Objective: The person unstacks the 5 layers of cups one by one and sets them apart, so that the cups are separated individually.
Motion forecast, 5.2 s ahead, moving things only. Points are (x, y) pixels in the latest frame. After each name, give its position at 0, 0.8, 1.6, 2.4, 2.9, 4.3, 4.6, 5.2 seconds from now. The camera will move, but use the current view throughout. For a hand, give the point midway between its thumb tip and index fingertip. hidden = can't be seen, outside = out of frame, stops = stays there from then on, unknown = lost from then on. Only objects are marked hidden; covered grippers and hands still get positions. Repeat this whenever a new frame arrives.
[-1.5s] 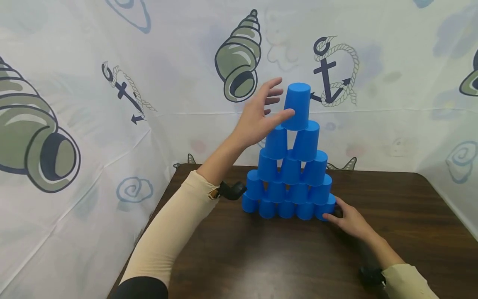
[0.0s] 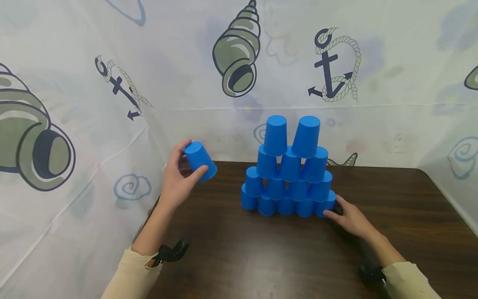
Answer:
blue plastic cup: (200, 161) (161, 204) stops
blue plastic cup: (276, 135) (276, 135) (276, 135) (276, 135) (276, 135) (255, 137) (219, 160) (185, 200)
left hand: (193, 154) (154, 198) (154, 200) (206, 150) (258, 124) (247, 131) (210, 155) (178, 194)

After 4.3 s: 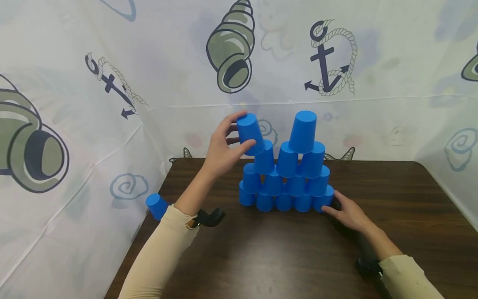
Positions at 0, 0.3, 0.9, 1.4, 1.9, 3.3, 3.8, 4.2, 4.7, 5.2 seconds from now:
blue plastic cup: (250, 134) (215, 158) (182, 198) (180, 204) stops
blue plastic cup: (302, 132) (302, 132) (302, 132) (302, 132) (302, 132) (302, 132) (303, 131) (304, 130) (255, 144) (195, 192)
left hand: (243, 127) (206, 153) (176, 192) (173, 198) (171, 198) (262, 137) (299, 121) (300, 122) (246, 137) (186, 186)

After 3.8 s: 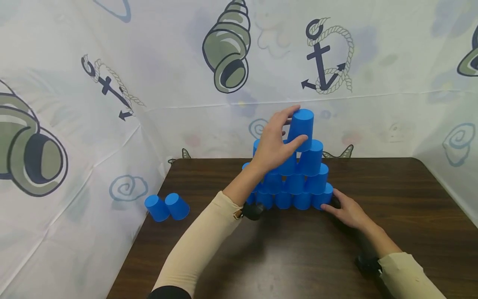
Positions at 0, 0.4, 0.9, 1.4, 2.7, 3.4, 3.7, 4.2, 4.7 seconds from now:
blue plastic cup: (301, 130) (301, 129) (253, 143) (193, 192) (195, 204) stops
blue plastic cup: (256, 147) (256, 147) (256, 147) (256, 147) (256, 147) (256, 147) (256, 147) (256, 147) (266, 154)
left hand: (296, 120) (297, 121) (243, 136) (185, 187) (188, 200) (186, 184) (213, 171) (249, 152) (256, 148)

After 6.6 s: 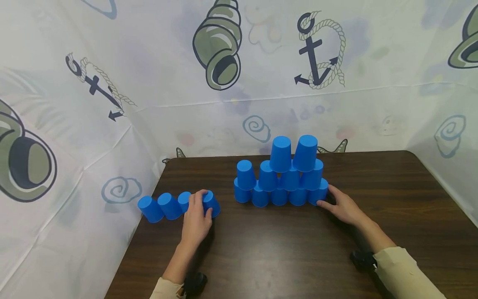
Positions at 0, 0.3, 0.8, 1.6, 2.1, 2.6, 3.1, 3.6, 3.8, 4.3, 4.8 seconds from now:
blue plastic cup: (246, 174) (246, 174) (246, 174) (246, 174) (246, 174) (241, 176) (201, 199) (139, 231) (137, 233) (141, 227) (141, 227)
left hand: (204, 199) (203, 199) (201, 195) (233, 172) (242, 169) (235, 172) (196, 198) (130, 224) (126, 227) (131, 222) (130, 223)

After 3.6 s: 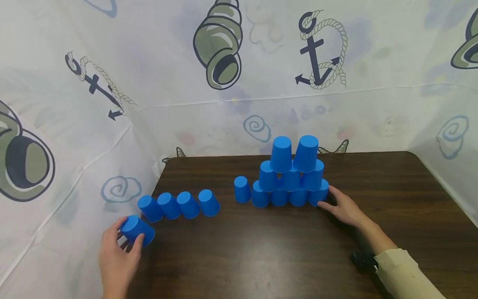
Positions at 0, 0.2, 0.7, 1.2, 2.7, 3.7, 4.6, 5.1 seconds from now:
blue plastic cup: (282, 154) (282, 154) (282, 154) (282, 154) (282, 154) (281, 153) (204, 195) (161, 222)
left hand: (129, 224) (126, 227) (131, 222) (130, 223) (250, 167) (277, 149) (195, 193) (152, 218)

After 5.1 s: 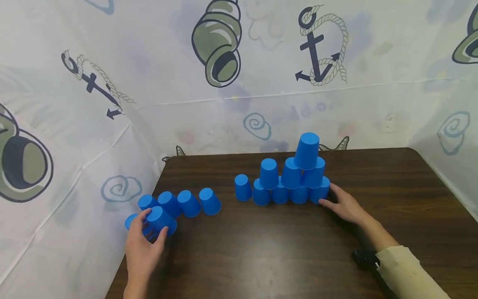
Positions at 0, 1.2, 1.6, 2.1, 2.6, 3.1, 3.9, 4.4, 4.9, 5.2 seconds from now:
blue plastic cup: (307, 151) (307, 151) (307, 151) (307, 151) (307, 151) (307, 151) (299, 152) (231, 176) (184, 218) (184, 221)
left hand: (153, 217) (154, 221) (152, 222) (147, 215) (207, 190) (291, 155) (296, 146) (225, 172) (178, 212) (179, 216)

